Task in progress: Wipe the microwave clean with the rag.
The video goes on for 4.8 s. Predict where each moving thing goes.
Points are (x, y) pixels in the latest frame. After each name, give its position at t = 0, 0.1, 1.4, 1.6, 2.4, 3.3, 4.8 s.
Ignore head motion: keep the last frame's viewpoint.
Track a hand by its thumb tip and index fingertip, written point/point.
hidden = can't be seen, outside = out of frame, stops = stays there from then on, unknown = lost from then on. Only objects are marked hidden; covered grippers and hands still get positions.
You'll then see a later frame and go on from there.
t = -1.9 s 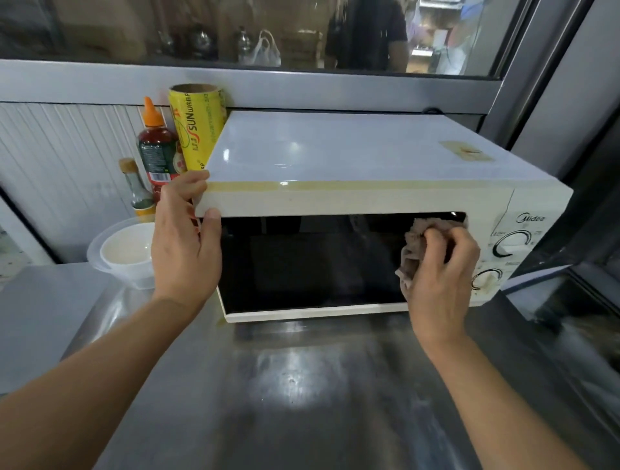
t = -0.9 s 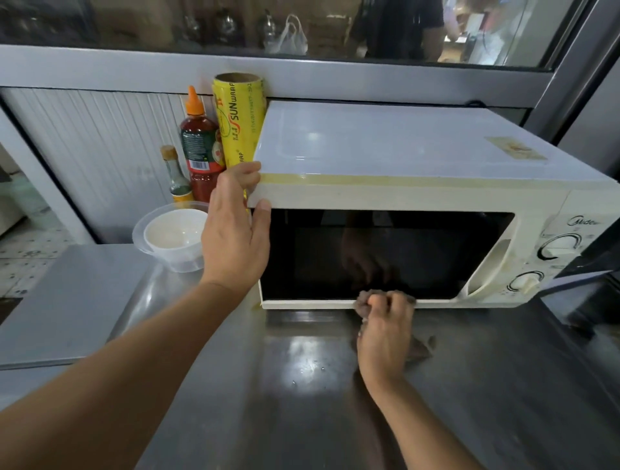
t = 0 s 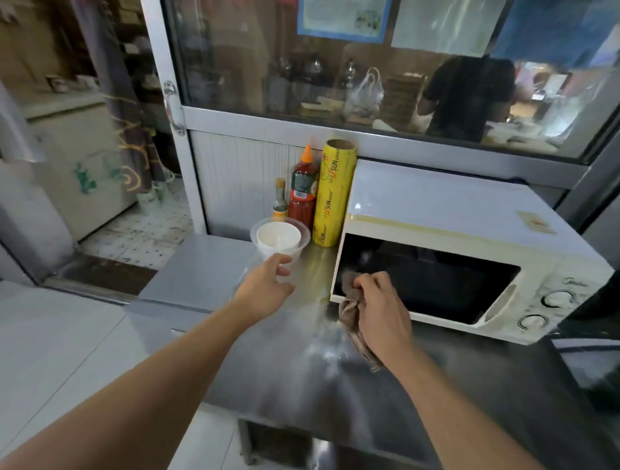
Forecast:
brown rag: (352, 312) (344, 319) (173, 296) (207, 268) (270, 215) (312, 195) (354, 198)
left hand: (292, 282)/(291, 257) (279, 292)/(279, 267) (65, 309)/(83, 285) (112, 273)/(130, 252) (222, 193)/(233, 186) (284, 180)/(299, 174) (334, 151)/(350, 143)
right hand: (357, 299)/(357, 281) (349, 300)/(348, 282) (181, 265)/(182, 250) (214, 242)/(216, 227) (278, 206)/(284, 193) (329, 186)/(333, 174) (345, 218)/(358, 187)

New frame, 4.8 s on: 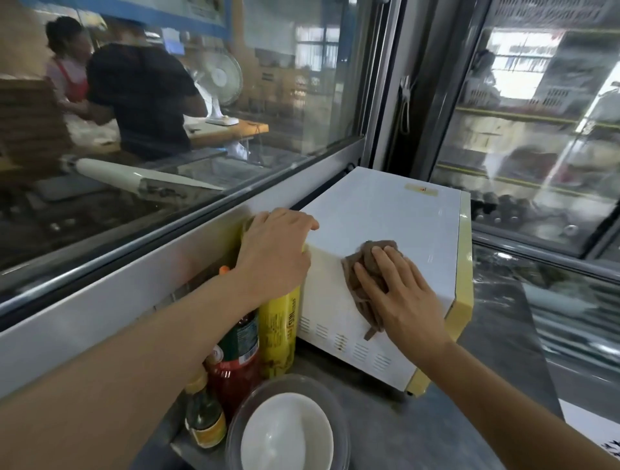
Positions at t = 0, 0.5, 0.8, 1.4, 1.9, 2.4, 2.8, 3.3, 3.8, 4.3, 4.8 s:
brown rag: (366, 277) (351, 271) (328, 254) (317, 274) (315, 270) (318, 281) (398, 290) (417, 299) (393, 349) (363, 339) (343, 329)
left hand: (310, 243)/(321, 216) (309, 226)/(316, 233) (309, 226)/(317, 237) (306, 221)/(317, 228) (305, 220)/(316, 227) (310, 229)/(313, 238) (318, 232)/(317, 241) (348, 243)/(355, 246) (328, 264)/(349, 246) (323, 271)/(350, 241) (316, 258)/(334, 245)
right hand: (379, 307)/(366, 262) (357, 298)/(348, 262) (333, 292)/(317, 262) (333, 314)/(310, 286) (329, 313)/(307, 284) (332, 320)/(313, 294) (409, 328)/(386, 291) (424, 334)/(406, 299) (412, 388)/(386, 351) (379, 373)/(354, 346) (355, 364)/(340, 338)

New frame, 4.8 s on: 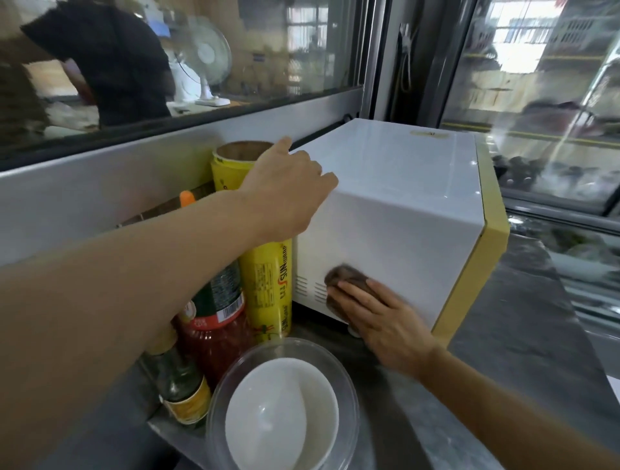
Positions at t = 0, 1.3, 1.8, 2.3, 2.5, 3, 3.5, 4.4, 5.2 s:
brown rag: (345, 287) (313, 261) (338, 301) (317, 290) (375, 316) (377, 320) (467, 252) (422, 330) (485, 356)
left hand: (307, 191)/(329, 177) (297, 170)/(314, 174) (298, 171)/(312, 175) (324, 184)/(346, 182) (329, 181)/(346, 177) (354, 202)/(382, 171) (361, 203)/(382, 176) (371, 235)/(406, 181) (377, 244)/(403, 183)
right hand: (361, 324)/(343, 298) (325, 292)/(309, 267) (371, 344)/(342, 319) (344, 329)/(316, 305) (407, 356)/(372, 322) (400, 354)/(369, 326) (490, 269)/(461, 229) (440, 364)/(408, 326) (501, 406)/(487, 391)

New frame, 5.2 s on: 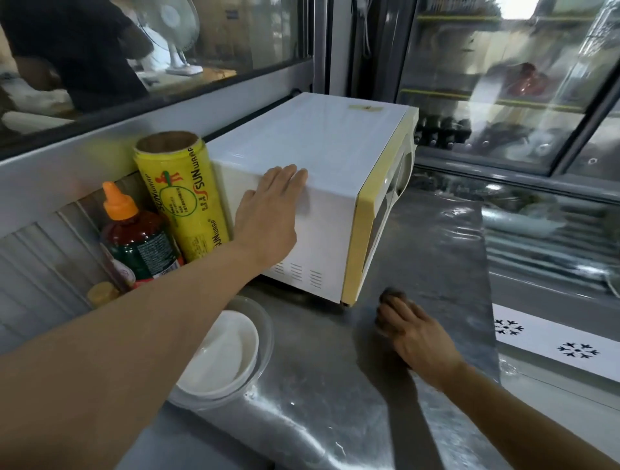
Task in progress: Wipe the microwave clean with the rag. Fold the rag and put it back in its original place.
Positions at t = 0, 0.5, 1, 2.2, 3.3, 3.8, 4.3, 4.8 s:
brown rag: (389, 301) (435, 315) (542, 422) hidden outside outside outside outside
left hand: (281, 215)/(300, 163) (322, 272)/(329, 214) (378, 365)/(381, 292) unknown
right hand: (396, 337)/(389, 328) (449, 320)/(430, 283) (589, 445)/(553, 347) unknown

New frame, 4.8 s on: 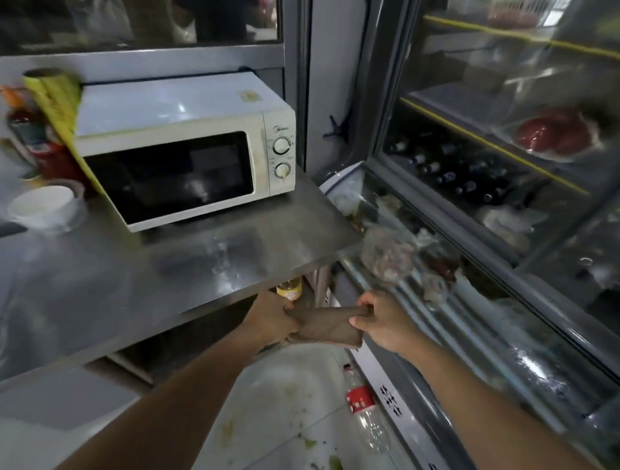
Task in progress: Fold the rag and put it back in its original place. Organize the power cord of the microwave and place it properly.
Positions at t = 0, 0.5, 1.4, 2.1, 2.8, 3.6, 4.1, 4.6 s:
brown rag: (326, 326) (305, 325) (301, 331) (290, 328) (296, 325) stops
left hand: (295, 332)/(296, 330) (285, 327)/(276, 318) (287, 337)/(279, 333) (277, 324)/(272, 321) (288, 340)/(280, 329) (304, 320)/(292, 308) (314, 255)/(289, 234) (303, 200)/(274, 179)
right hand: (351, 320)/(352, 312) (326, 318)/(333, 304) (313, 329)/(310, 321) (301, 324)/(297, 313) (304, 340)/(300, 317) (331, 309)/(325, 290) (354, 249)/(347, 223) (346, 192)/(347, 155)

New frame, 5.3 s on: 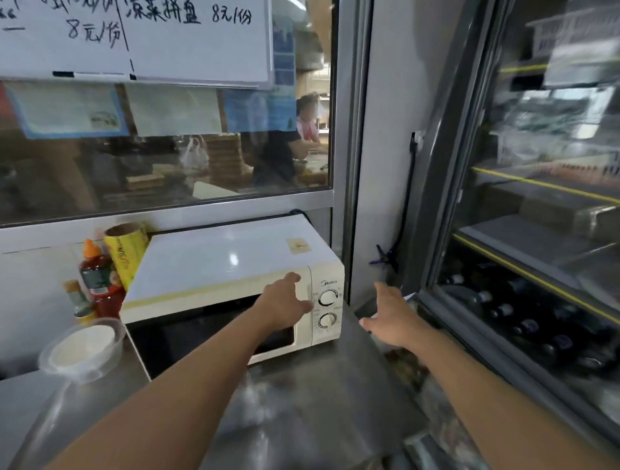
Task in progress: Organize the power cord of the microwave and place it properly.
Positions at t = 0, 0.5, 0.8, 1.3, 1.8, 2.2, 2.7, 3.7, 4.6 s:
black power cord: (300, 213) (300, 213) (300, 213) (300, 213) (300, 213) (300, 213) (355, 240) (382, 190) (372, 180)
left hand: (312, 300)/(298, 274) (330, 261)/(319, 242) (344, 240)/(337, 231) (347, 240)/(342, 230) (330, 246)/(332, 239) (324, 249)/(323, 249) (346, 244)/(340, 243) (366, 197)/(366, 194) (354, 183)/(352, 189)
right hand: (359, 319)/(373, 285) (360, 277)/(373, 252) (362, 260)/(369, 242) (360, 259)/(365, 248) (352, 263)/(357, 254) (351, 265)/(356, 255) (361, 266)/(363, 255) (370, 210)/(369, 213) (363, 199)/(364, 205)

